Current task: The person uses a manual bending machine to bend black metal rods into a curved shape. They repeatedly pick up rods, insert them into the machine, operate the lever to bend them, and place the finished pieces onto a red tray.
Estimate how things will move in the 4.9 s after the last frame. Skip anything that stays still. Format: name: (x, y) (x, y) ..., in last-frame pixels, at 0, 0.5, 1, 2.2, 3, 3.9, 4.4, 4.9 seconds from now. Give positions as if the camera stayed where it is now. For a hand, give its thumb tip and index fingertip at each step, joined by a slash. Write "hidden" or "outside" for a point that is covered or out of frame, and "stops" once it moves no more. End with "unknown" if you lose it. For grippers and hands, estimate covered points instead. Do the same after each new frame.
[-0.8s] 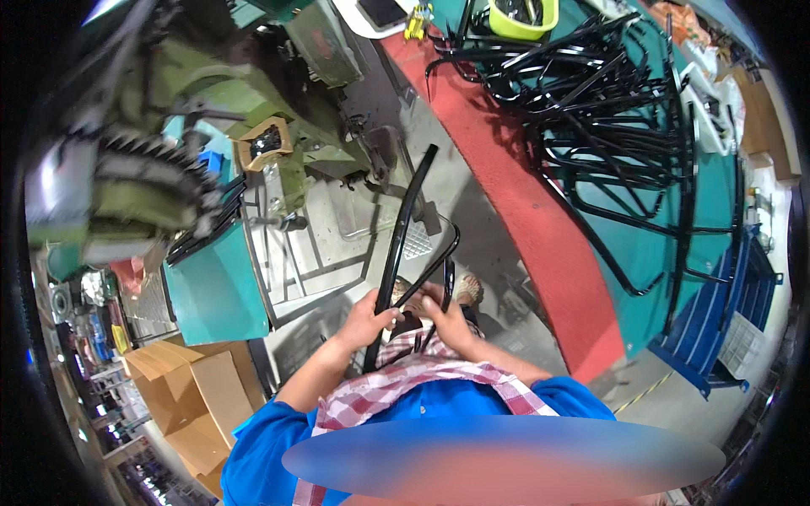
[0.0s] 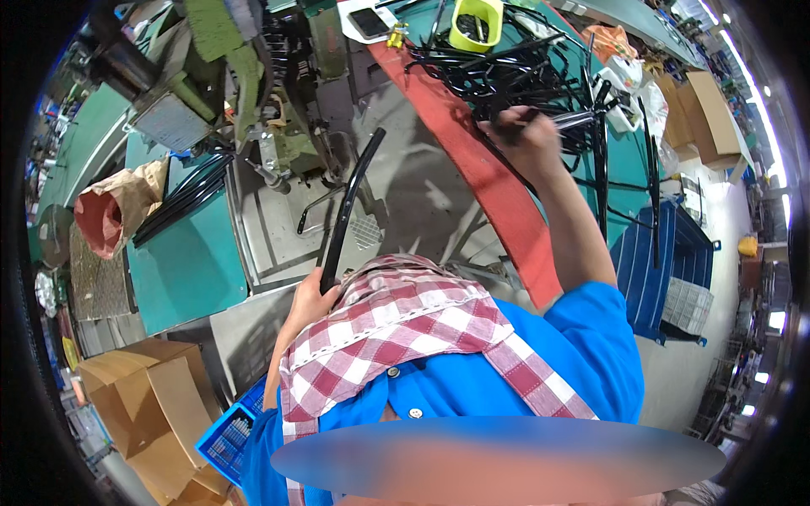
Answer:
black curved metal tube with hinged rod: (346, 209) (356, 224) (369, 215) (324, 195) (360, 240) (295, 218) (276, 194) (293, 192)
black bent metal tube: (597, 133) (593, 166) (593, 166) (593, 166) (593, 166) hidden hidden hidden
left hand: (339, 288)/(327, 281) (350, 307)/(339, 299) (358, 306)/(346, 301) (330, 304)/(318, 298) (273, 176)/(266, 170) (279, 178)/(271, 175) (273, 171)/(274, 174) (277, 177)/(273, 173)
right hand: (492, 126)/(507, 129) (529, 145)/(526, 133) (428, 188)/(429, 175) (405, 108)/(397, 153) (369, 224)/(378, 224) (325, 207)/(337, 204) (286, 176)/(296, 173) (299, 172)/(310, 174)

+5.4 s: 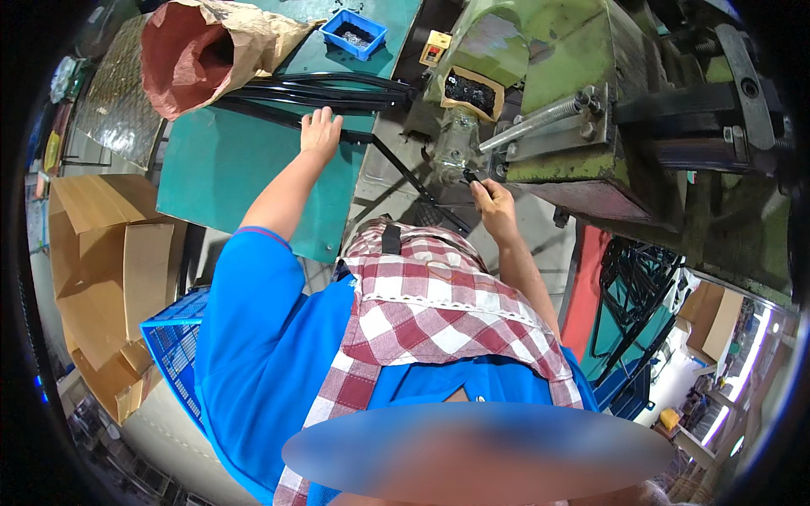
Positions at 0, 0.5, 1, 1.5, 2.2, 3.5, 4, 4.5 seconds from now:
black curved metal tube with hinged rod: (399, 164) (401, 180) (441, 180) (441, 177) (438, 164) (432, 155) (432, 166) (449, 178)
left hand: (332, 127)/(336, 120) (437, 206)/(449, 189) (429, 180)/(428, 175) (436, 175)/(415, 170) (440, 163)/(444, 144) (448, 161)/(439, 149) (436, 171)/(416, 164) (473, 96)/(470, 99)
right hand: (475, 185)/(472, 191) (466, 219)/(471, 197) (546, 215)/(539, 213) (542, 216)/(538, 213) (550, 197)/(549, 191) (555, 173)/(554, 173) (495, 180)/(501, 166) (482, 191)/(477, 171)

